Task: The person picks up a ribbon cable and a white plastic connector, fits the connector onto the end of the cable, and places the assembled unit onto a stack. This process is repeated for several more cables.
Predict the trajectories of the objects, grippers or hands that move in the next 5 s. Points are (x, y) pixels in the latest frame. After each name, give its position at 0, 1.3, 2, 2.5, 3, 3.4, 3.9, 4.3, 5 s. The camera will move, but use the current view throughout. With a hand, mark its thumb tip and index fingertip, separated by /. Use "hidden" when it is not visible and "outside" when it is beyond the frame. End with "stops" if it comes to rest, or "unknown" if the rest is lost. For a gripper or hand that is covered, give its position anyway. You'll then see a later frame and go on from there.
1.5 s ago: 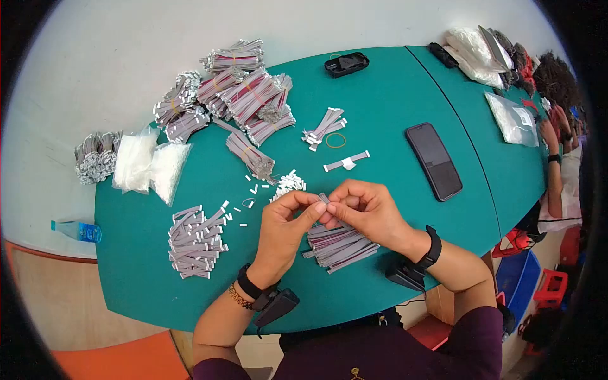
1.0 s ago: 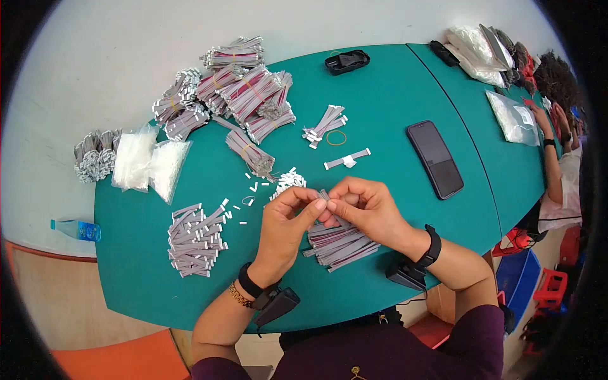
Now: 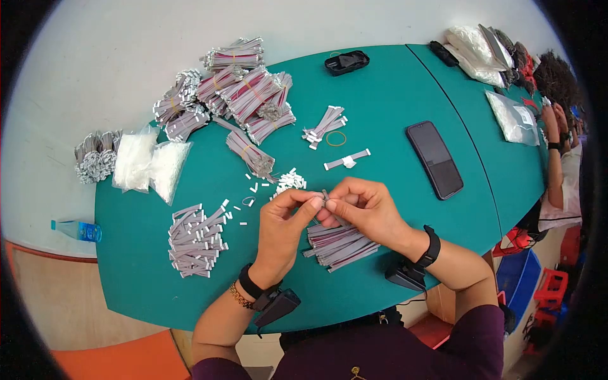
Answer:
grey ribbon cable: (326, 198) (327, 199) (330, 196) (333, 196) (335, 195) (339, 196) (339, 194) (339, 197) (339, 199)
white plastic connector: hidden hidden hidden hidden hidden hidden (301, 185) (313, 197) (317, 201)
left hand: (319, 200)/(321, 199) (318, 203)/(320, 196) (320, 203)/(323, 197) (318, 199)/(322, 193) (292, 196)/(289, 187) (294, 194)/(290, 188) (300, 189)/(300, 190) (306, 197)/(313, 190) (308, 199)/(319, 193)

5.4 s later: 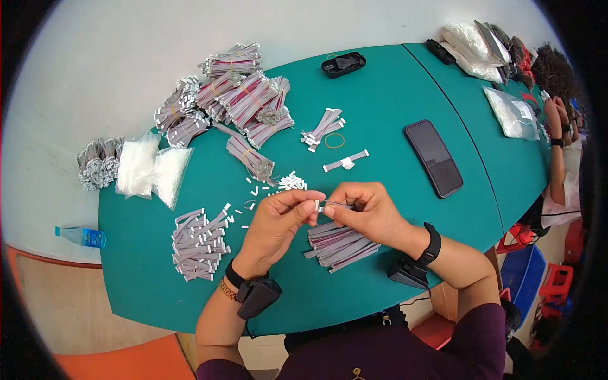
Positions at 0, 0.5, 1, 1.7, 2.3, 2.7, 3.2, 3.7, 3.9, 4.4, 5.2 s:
grey ribbon cable: (337, 203) (338, 205) (340, 204) (342, 203) (341, 204) (337, 205) (328, 200) (325, 202) (325, 200) (328, 202) (341, 203)
left hand: (310, 205)/(320, 196) (313, 206)/(323, 197) (316, 205)/(321, 200) (321, 210)/(320, 199) (321, 213)/(322, 197) (321, 214)/(324, 201) (317, 204)/(320, 191) (320, 205)/(318, 199) (318, 202)/(319, 198) stops
right hand: (327, 212)/(331, 215) (327, 211)/(331, 216) (330, 210)/(335, 217) (331, 207)/(338, 214) (329, 210)/(332, 217) (331, 211)/(330, 218) (332, 198)/(329, 210) (331, 204)/(328, 214) stops

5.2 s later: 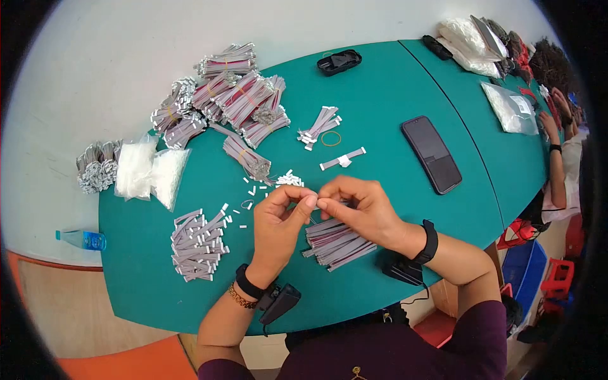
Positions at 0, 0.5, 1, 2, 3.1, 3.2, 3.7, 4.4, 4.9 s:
grey ribbon cable: (337, 201) (325, 198) (321, 208) (324, 210) (323, 214) (323, 214) (325, 212) stops
left hand: (313, 198)/(314, 197) (311, 194)/(319, 200) (309, 197)/(313, 208) (314, 201)/(314, 213) (313, 200)/(315, 214) (314, 199)/(311, 215) stops
right hand: (323, 202)/(321, 204) (328, 196)/(329, 200) (323, 206)/(326, 211) (325, 209)/(330, 210) (325, 213)/(329, 213) (326, 213)/(330, 214) (327, 212)/(333, 214) (325, 210)/(329, 213) (323, 207)/(326, 212)

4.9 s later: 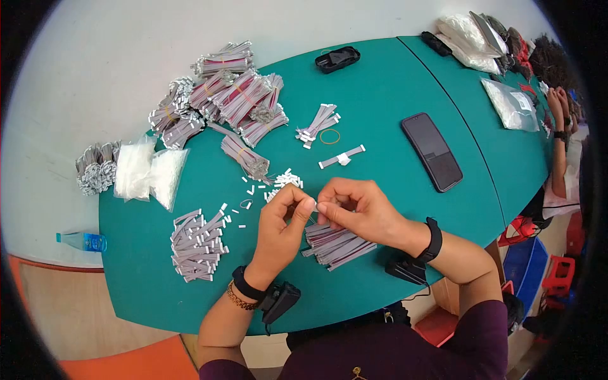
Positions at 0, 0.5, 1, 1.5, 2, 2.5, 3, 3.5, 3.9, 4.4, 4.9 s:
grey ribbon cable: (319, 209) (319, 211) (319, 206) (321, 201) (321, 203) (329, 185) (315, 196) (315, 198) (326, 214) stops
white plastic connector: (315, 207) (317, 210) (314, 205) (314, 201) (314, 202) hidden hidden hidden (336, 234) stops
left hand: (312, 200)/(309, 211) (314, 204)/(310, 213) (310, 199)/(305, 210) (315, 208)/(314, 193) (314, 207)/(313, 199) (322, 210)/(313, 206) (314, 201)/(311, 200) (312, 201)/(311, 200) (309, 198)/(309, 196) (306, 198)/(309, 194) (312, 201)/(312, 194)
right hand: (321, 207)/(325, 212) (324, 208)/(329, 212) (323, 206)/(326, 211) (324, 201)/(328, 209) (324, 205)/(329, 211) (336, 176)/(336, 177) (322, 205)/(322, 206) (320, 208)/(323, 210) (322, 203)/(322, 206) (321, 206)/(322, 209) (320, 208)/(322, 212)

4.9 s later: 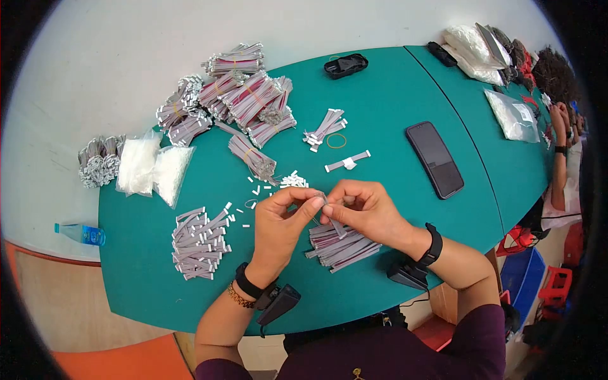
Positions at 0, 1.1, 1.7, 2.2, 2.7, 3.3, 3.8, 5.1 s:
grey ribbon cable: (334, 219) (327, 195) (327, 198) (331, 194) (336, 194) (337, 194) (336, 197) (341, 207)
white plastic connector: hidden hidden hidden hidden hidden hidden (311, 198) (320, 207)
left hand: (320, 201)/(320, 195) (320, 201)/(321, 195) (319, 202)/(318, 200) (323, 201)/(324, 196) (297, 186)/(299, 180) (285, 205)/(283, 200) (309, 199)/(309, 194) (315, 210)/(319, 197)

